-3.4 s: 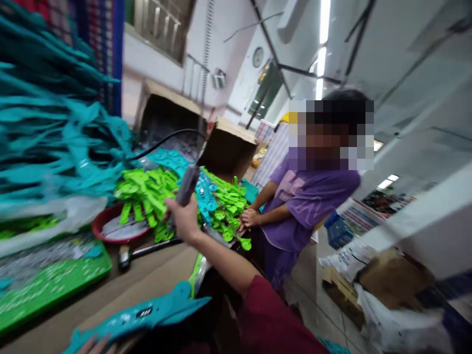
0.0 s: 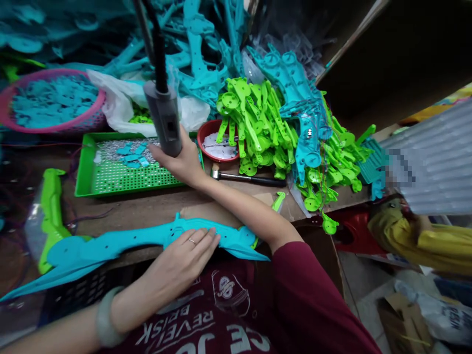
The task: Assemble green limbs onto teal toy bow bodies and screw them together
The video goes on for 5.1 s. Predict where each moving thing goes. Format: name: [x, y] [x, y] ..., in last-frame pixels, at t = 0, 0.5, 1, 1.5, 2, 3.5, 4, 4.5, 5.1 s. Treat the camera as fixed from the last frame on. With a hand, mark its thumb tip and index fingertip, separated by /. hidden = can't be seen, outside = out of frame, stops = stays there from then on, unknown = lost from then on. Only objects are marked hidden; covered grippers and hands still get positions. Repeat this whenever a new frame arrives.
grey electric screwdriver: [165, 118] [193, 155] [244, 222] [221, 234] [206, 203] hidden hidden hidden [172, 107]
teal toy bow with green limbs: [176, 236] [180, 236] [182, 237] [181, 237] [185, 237] [146, 232] [177, 234] [184, 233] [190, 237]
left hand: [201, 251]/[220, 237] [210, 252]/[222, 233] [215, 252]/[220, 238] [209, 252]/[217, 243] [212, 249]/[222, 241] [179, 250]/[186, 253] [202, 263]/[216, 246] [227, 247]/[238, 233] [238, 245]/[246, 238]

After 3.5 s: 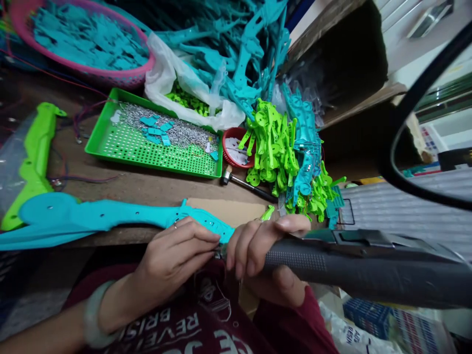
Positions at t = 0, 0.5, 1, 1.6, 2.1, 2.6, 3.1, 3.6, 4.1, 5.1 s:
grey electric screwdriver: [354, 264] hidden hidden [231, 113] [322, 173] [286, 239] [271, 181] [258, 134] [252, 131] [273, 211]
teal toy bow with green limbs: [179, 218] [180, 225] [182, 225] [185, 230] [175, 227] [172, 230] [180, 222] [181, 216] [180, 226] [178, 229]
left hand: [213, 241]/[218, 246] [204, 258]/[218, 244] [227, 247]/[239, 236] [236, 247]/[243, 241] [227, 251]/[237, 247] [223, 254]/[225, 255] [225, 238]/[228, 228] [217, 223]/[227, 208] [231, 253]/[237, 246] [226, 249]/[231, 251]

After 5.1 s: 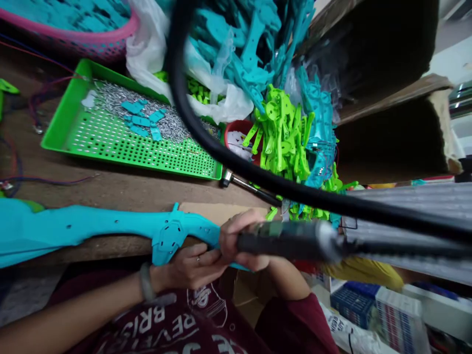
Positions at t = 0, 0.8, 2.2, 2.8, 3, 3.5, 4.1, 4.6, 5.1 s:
grey electric screwdriver: [284, 241] [260, 135] hidden [266, 134] [266, 135] [414, 276] outside outside [281, 75]
teal toy bow with green limbs: [169, 237] [169, 234] [165, 230] [169, 237] [168, 237] [161, 235] [164, 236] [170, 219] [136, 244]
left hand: [221, 263]/[227, 264] [229, 267]/[236, 260] [225, 260]/[234, 262] [231, 264]/[240, 254] [230, 263]/[240, 254] [225, 258]/[239, 251] [227, 261]/[239, 251] [233, 255]/[242, 243] outside
right hand: [238, 241]/[236, 209] [214, 138]/[222, 128] unknown

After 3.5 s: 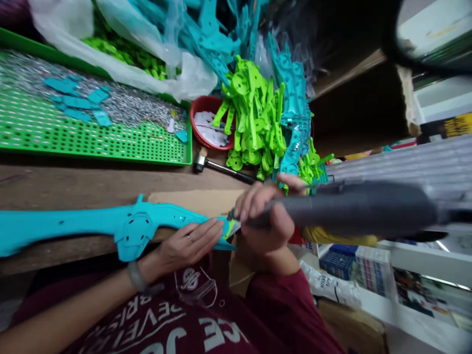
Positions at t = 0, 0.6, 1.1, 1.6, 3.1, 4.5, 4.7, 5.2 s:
grey electric screwdriver: [347, 209] [312, 299] [278, 311] outside stops
teal toy bow with green limbs: [135, 228] [137, 228] [145, 211] [85, 234] [160, 238] [169, 215] [161, 226] [169, 230]
small black-handled hammer: [227, 171] [227, 171] [227, 171] [227, 171] [218, 166] hidden hidden [268, 244]
right hand: [268, 200]/[279, 181] [247, 262]/[261, 246] [244, 259]/[238, 241] [46, 259]/[32, 173] [238, 171]/[232, 161] [47, 227]/outside [124, 237]/[54, 243] [264, 255]/[261, 236]

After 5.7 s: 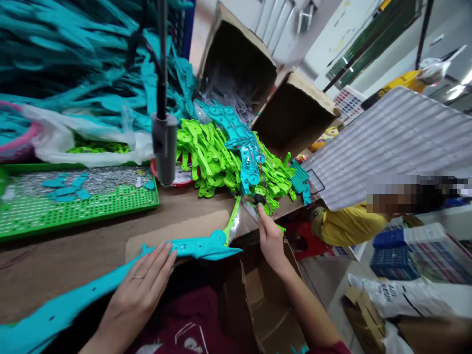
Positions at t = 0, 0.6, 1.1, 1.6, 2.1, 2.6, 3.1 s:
teal toy bow with green limbs: [146, 260] [156, 257] [157, 262] [156, 260] stops
small black-handled hammer: [260, 204] [184, 203] stops
left hand: [163, 274]/[176, 253] [174, 257]/[166, 242] [167, 265]/[158, 244] unknown
right hand: [259, 219]/[254, 204] [176, 177]/[177, 179] [169, 171]/[170, 177] [179, 198]/[175, 204] [196, 242]/[193, 242] [197, 241]/[192, 240] [194, 245]/[193, 243]

